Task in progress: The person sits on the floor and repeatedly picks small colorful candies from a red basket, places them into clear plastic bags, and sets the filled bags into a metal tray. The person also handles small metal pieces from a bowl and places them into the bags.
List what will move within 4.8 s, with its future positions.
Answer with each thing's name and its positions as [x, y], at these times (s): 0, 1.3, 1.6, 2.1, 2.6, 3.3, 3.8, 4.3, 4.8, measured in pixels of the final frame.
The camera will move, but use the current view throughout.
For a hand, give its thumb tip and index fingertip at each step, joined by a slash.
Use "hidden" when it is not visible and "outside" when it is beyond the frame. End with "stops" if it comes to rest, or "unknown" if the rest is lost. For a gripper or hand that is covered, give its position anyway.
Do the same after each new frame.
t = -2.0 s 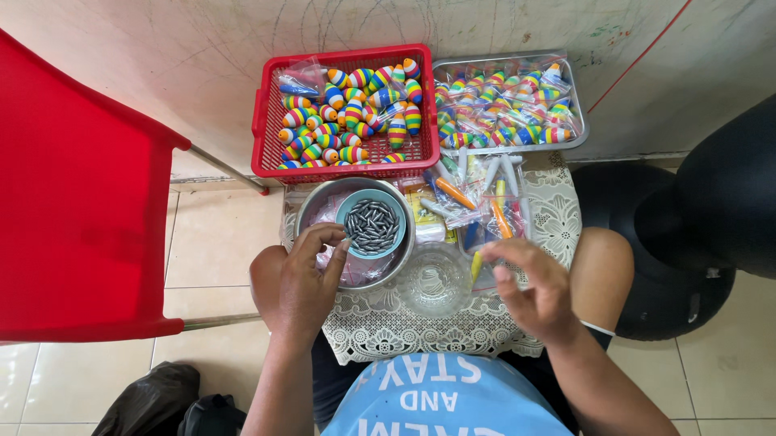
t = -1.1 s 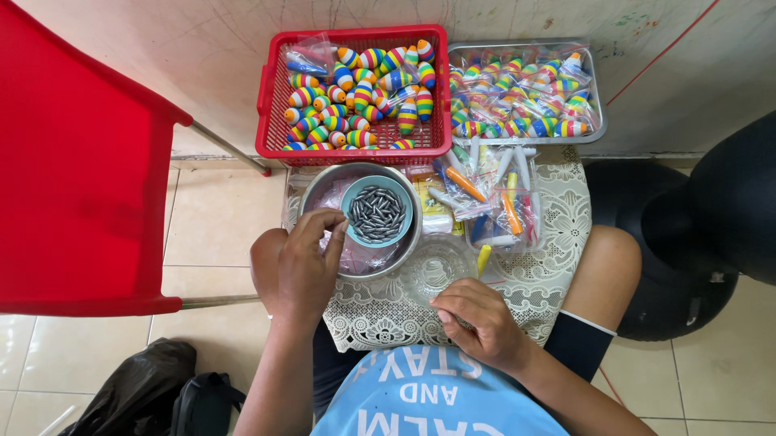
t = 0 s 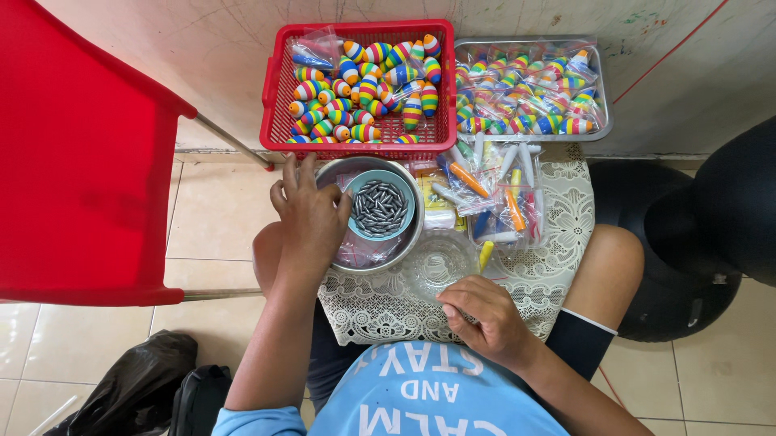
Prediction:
small light-blue bowl of metal pieces: [380, 206] [361, 195] [359, 197] [358, 203] [356, 213] [356, 207] stops
left hand: [345, 193]/[339, 198] [340, 199]/[322, 207] [331, 202]/[323, 207] [328, 213]/[325, 197] [328, 218]/[326, 200] [328, 213]/[326, 193] [309, 211]/[308, 195] [320, 218]/[317, 217] [324, 219]/[321, 220]
right hand: [444, 309]/[437, 300] [439, 308]/[435, 299] [380, 237]/[380, 228] [378, 228]/[379, 233] [376, 242]/[380, 247] [376, 232]/[385, 237] [408, 330]/[426, 330] [527, 257]/[521, 263] [546, 232]/[543, 230]

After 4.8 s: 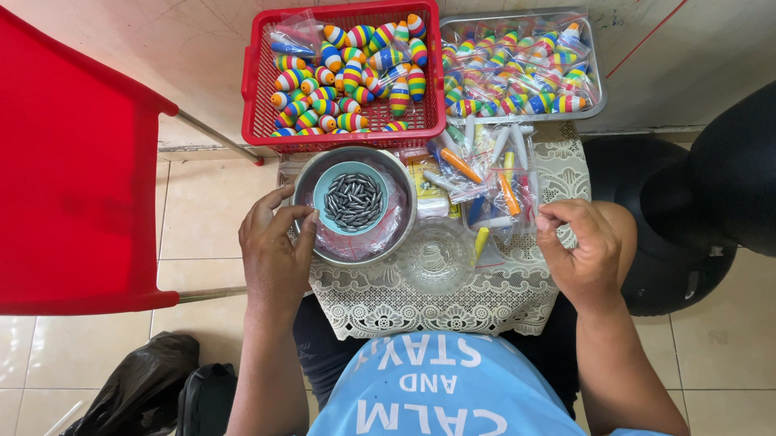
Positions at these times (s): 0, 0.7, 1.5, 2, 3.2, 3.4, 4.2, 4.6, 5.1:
rainbow-striped oval piece: hidden hidden hidden [344, 191] [363, 202] stops
small clear zip bag: hidden hidden hidden hidden hidden hidden hidden [353, 203] [397, 230]
left hand: [314, 213]/[311, 215] [308, 206]/[306, 208] [349, 83]/[330, 41] [349, 206]/[334, 168] [355, 240]/[371, 235] [360, 240]/[372, 237] [376, 234]/[379, 228] [328, 191]/[337, 191] [372, 225]/[373, 225]
right hand: [542, 215]/[539, 213] [492, 200]/[492, 195] [516, 223]/[514, 216] [483, 230]/[482, 230] [511, 242]/[505, 243] [512, 244]/[505, 245] [507, 242]/[500, 245] [472, 250]/[459, 245] [417, 246]/[412, 246]

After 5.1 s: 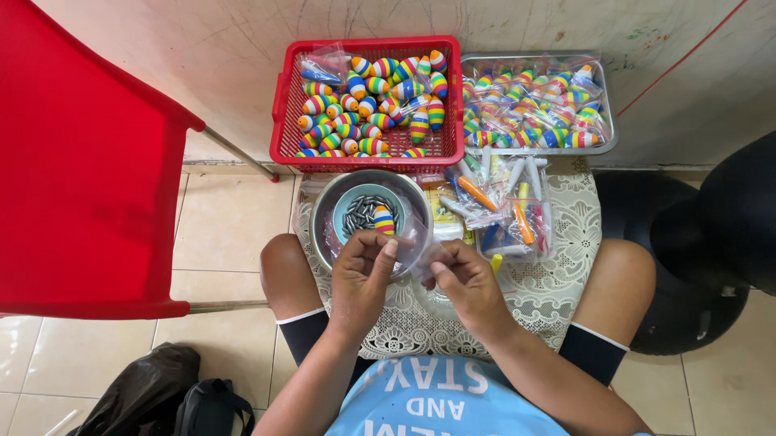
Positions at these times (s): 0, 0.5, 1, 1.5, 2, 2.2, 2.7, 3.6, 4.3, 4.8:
small clear zip bag: [415, 251] [424, 247] [420, 257] [437, 255] [461, 268] [448, 259] [439, 251] [443, 269] [429, 274] [321, 249]
left hand: [391, 244]/[392, 244] [398, 256]/[396, 241] [389, 266]/[388, 260] [427, 295]/[394, 225] [469, 293]/[467, 256] [458, 268]/[449, 236] [407, 259]/[422, 234] [452, 285]/[444, 237] [442, 285]/[431, 252] [352, 246]/[318, 217]
right hand: [433, 267]/[428, 267] [449, 253]/[446, 250] [452, 252]/[445, 248] [457, 247]/[456, 247] [431, 287]/[479, 280] [448, 296]/[496, 249] [467, 266]/[478, 247] [455, 267]/[450, 279] [428, 289]/[426, 288] [418, 233]/[415, 218]

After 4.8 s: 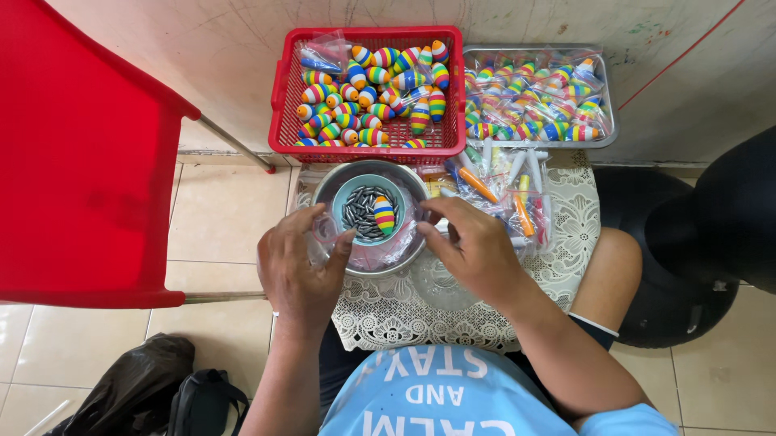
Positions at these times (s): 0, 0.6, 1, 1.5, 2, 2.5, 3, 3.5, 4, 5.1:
rainbow-striped oval piece: [383, 214] [380, 199] [431, 199] [464, 209] [432, 226] [406, 237] [401, 237] [418, 243] [417, 238] [424, 251]
small clear zip bag: [323, 237] [334, 238] [390, 226] [408, 228] [412, 234] [410, 234] [407, 234] [419, 240] [424, 234] [427, 247]
left hand: [354, 234]/[319, 205] [369, 231]/[328, 196] [414, 228]/[384, 187] [434, 233]/[405, 187] [447, 236]/[428, 193] [439, 247]/[385, 176] [430, 245]/[412, 206] [441, 253]/[430, 217] [443, 232]/[435, 229] [453, 246]/[447, 243]
right hand: [420, 222]/[418, 207] [370, 208]/[370, 185] [442, 209]/[455, 186] [462, 226]/[481, 186] [446, 234]/[451, 213] [436, 237]/[435, 244] [440, 247]/[435, 252] [447, 249]/[447, 243] [453, 243]/[454, 239] [455, 247]/[449, 249]

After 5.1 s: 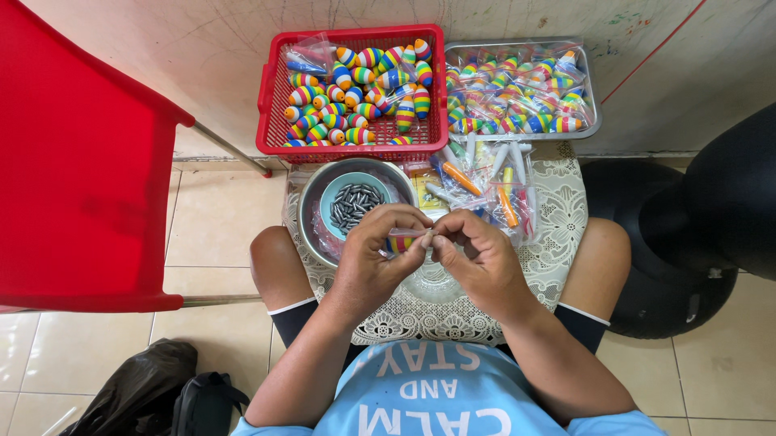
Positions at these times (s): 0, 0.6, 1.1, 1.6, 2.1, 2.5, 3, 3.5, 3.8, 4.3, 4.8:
rainbow-striped oval piece: [404, 243] [416, 243] [415, 254] [414, 262] [466, 222] [635, 145] [627, 122] [497, 60] [460, 63] [457, 63] [452, 67]
small clear zip bag: [407, 240] [418, 241] [416, 250] [416, 260] [474, 221] [648, 143] [637, 120] [503, 58] [465, 61] [460, 59] [454, 62]
left hand: [432, 237]/[426, 235] [409, 234]/[399, 236] [416, 248]/[412, 248] [407, 259]/[404, 257] [375, 246]/[372, 237] [346, 234]/[349, 232] [346, 222]/[349, 217] [347, 222]/[349, 216] [340, 224]/[342, 219] [348, 223]/[350, 218] [345, 232]/[346, 226]
right hand: [435, 239]/[430, 242] [446, 241]/[440, 245] [425, 247]/[421, 247] [424, 263]/[420, 262] [484, 226]/[478, 210] [675, 141]/[667, 143] [657, 116]/[652, 116] [515, 44]/[507, 45] [472, 43]/[468, 50] [459, 69]/[461, 61] [461, 70]/[459, 68]

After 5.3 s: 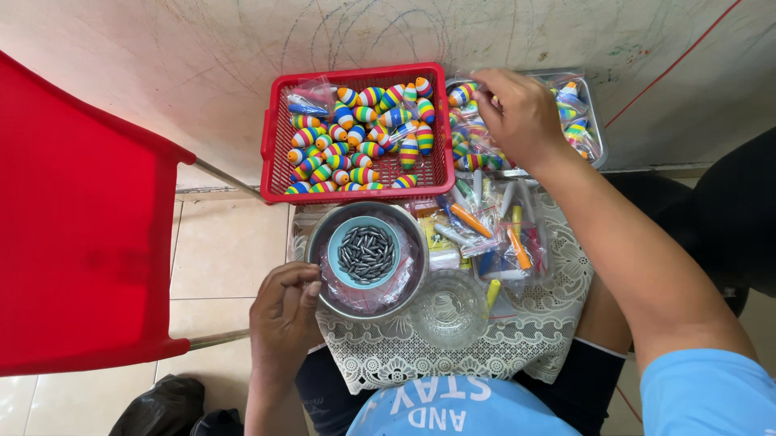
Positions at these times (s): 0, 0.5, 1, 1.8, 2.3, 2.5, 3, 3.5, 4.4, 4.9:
rainbow-striped oval piece: [364, 176] [364, 176] [364, 176] [364, 176] [364, 176] [364, 176] [375, 172] [361, 140] [377, 253] [377, 253]
left hand: [313, 283]/[315, 277] [329, 280]/[322, 281] [335, 289]/[326, 289] [397, 322]/[384, 307] [357, 231]/[358, 219] [354, 168]/[361, 165] [365, 169]/[373, 160] [358, 158]/[356, 132] [389, 309]/[370, 303] [397, 318]/[380, 302]
right hand: [478, 93]/[471, 78] [535, 270]/[518, 262] [509, 315]/[499, 310] [439, 335]/[432, 322] [455, 339]/[446, 329] [457, 342]/[446, 336] [466, 335]/[461, 325] [476, 329]/[462, 327] [470, 338]/[461, 337] [482, 340]/[472, 337]

